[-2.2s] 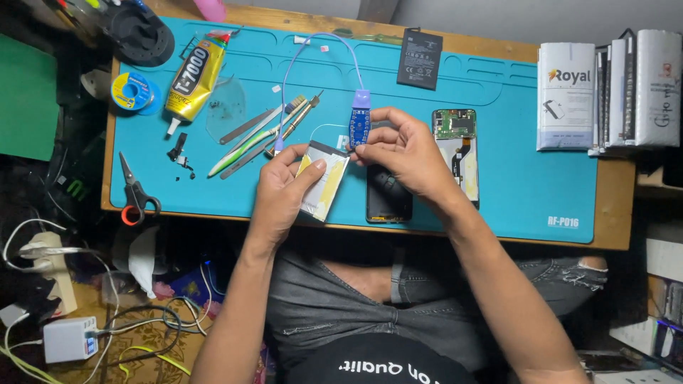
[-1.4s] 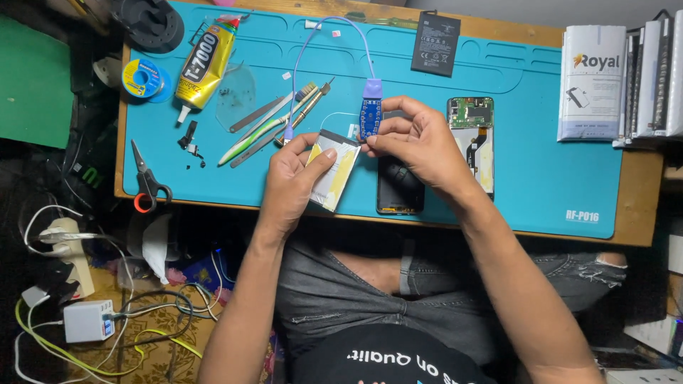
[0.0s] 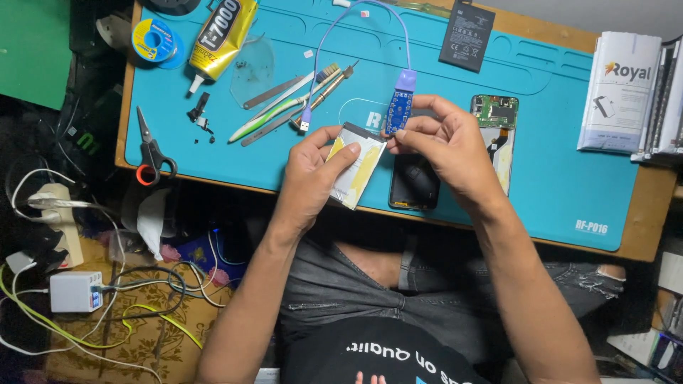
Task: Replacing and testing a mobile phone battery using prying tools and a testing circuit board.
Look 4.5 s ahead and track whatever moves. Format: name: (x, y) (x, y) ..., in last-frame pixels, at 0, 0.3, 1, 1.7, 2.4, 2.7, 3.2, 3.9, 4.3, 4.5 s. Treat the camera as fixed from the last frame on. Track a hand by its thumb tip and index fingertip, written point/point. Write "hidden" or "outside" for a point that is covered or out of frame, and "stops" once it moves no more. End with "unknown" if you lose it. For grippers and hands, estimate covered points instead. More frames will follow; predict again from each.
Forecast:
blue testing circuit board with USB cable: (399, 111) (400, 112) (410, 129) (408, 132) (413, 135) stops
right hand: (402, 136)/(400, 104) (404, 136)/(402, 106) (417, 140)/(403, 114) (418, 144)/(403, 116) (407, 145)/(397, 117) (410, 147)/(400, 126) (404, 147)/(396, 121) stops

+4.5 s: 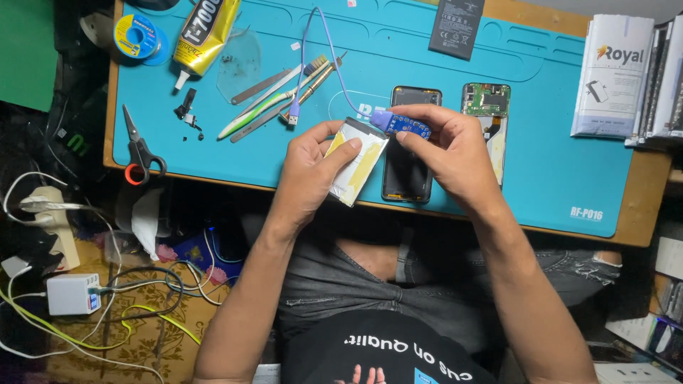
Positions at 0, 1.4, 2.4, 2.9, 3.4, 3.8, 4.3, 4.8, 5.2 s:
silver phone battery with yellow adhesive strips: (354, 162) (355, 163) (355, 164) (355, 164) (355, 164) (354, 163) (343, 174) (318, 158) (323, 156)
blue testing circuit board with USB cable: (409, 126) (410, 127) (408, 130) (408, 129) (408, 128) (408, 128) (459, 106) (378, 96) (370, 101)
left hand: (358, 143)/(355, 130) (360, 144)/(358, 133) (359, 146)/(357, 133) (359, 145)/(357, 134) (358, 146)/(357, 133) (357, 145)/(355, 134) (346, 153)/(347, 137) (318, 137)/(317, 119) (323, 135)/(324, 118)
right hand: (399, 139)/(393, 109) (398, 139)/(395, 110) (398, 142)/(394, 117) (393, 139)/(393, 112) (396, 139)/(395, 112) (393, 139)/(394, 112) (433, 103)/(441, 102) (382, 127)/(374, 102) (382, 130)/(374, 99)

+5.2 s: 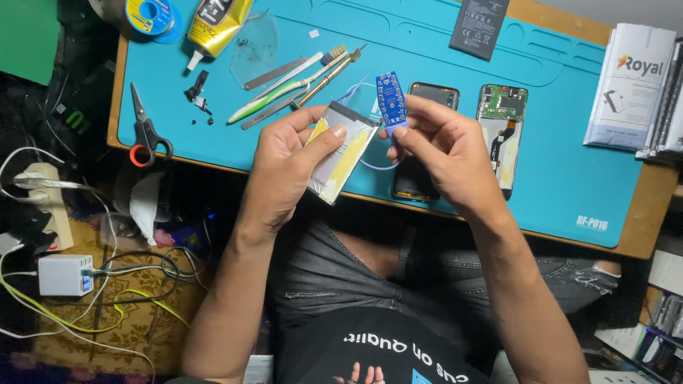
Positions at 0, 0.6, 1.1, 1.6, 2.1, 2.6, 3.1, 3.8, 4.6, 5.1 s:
silver phone battery with yellow adhesive strips: (339, 153) (340, 157) (358, 163) (357, 163) (344, 161) (346, 158) (348, 159) (347, 160) (348, 158) (311, 290)
blue testing circuit board with USB cable: (391, 99) (390, 105) (394, 102) (394, 103) (394, 110) (391, 116) (388, 121) (389, 122) (390, 120) (397, 113)
left hand: (342, 131)/(342, 113) (346, 139)/(342, 117) (358, 169)/(390, 153) (355, 166)/(393, 152) (357, 148)/(355, 123) (361, 142)/(358, 121) (360, 146)/(356, 125) (361, 147)/(356, 126) (362, 146)/(358, 123) (321, 273)/(368, 241)
right hand: (400, 130)/(394, 97) (401, 134)/(390, 110) (402, 132)/(393, 108) (404, 131)/(392, 113) (404, 131)/(393, 120) (403, 134)/(392, 128) (400, 138)/(392, 133) (399, 140)/(390, 132) (397, 141)/(390, 135) (406, 139)/(394, 126)

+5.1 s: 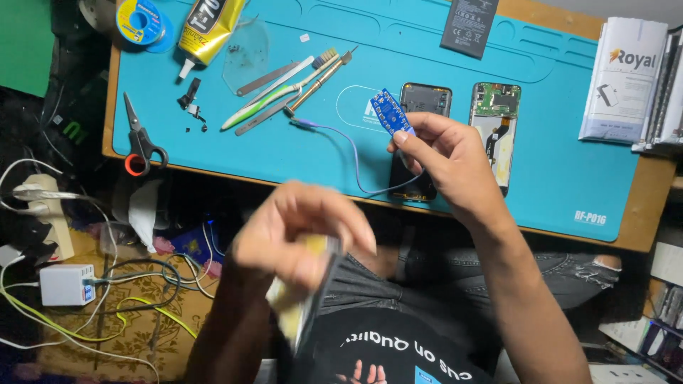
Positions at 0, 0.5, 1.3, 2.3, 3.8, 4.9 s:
silver phone battery with yellow adhesive strips: (303, 293) hidden hidden (332, 163) stops
blue testing circuit board with USB cable: (390, 112) (393, 116) (396, 116) (398, 144) (402, 143) (403, 142)
left hand: (313, 276)/(360, 242) outside/(379, 377) (291, 375)/(330, 342) (334, 141)/(340, 110) stops
right hand: (399, 138)/(387, 125) (402, 141)/(392, 126) (405, 149)/(393, 132) (395, 155)/(385, 134) (390, 149)/(387, 146) (391, 147)/(390, 147)

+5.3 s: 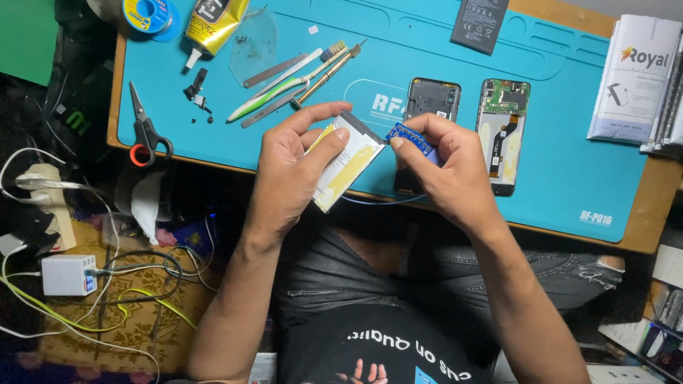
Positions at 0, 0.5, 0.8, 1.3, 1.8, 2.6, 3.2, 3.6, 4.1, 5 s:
silver phone battery with yellow adhesive strips: (341, 161) (336, 156) (337, 157) (338, 160) (337, 162) (283, 165) (303, 181) (313, 185) (330, 189) (359, 165)
blue testing circuit board with USB cable: (410, 139) (407, 141) (407, 141) (406, 140) (407, 138) outside outside outside outside (579, 125)
left hand: (343, 141)/(348, 105) (335, 134)/(339, 101) (335, 135)/(340, 101) (337, 136)/(343, 102) (337, 137)/(343, 103) (267, 141)/(267, 105) (293, 158)/(295, 122) (308, 158)/(303, 121) (327, 171)/(328, 131) (352, 164)/(344, 129)
right hand: (397, 145)/(394, 146) (399, 149)/(391, 139) (398, 149)/(390, 138) (397, 148)/(390, 138) (399, 146)/(392, 136) outside outside unknown

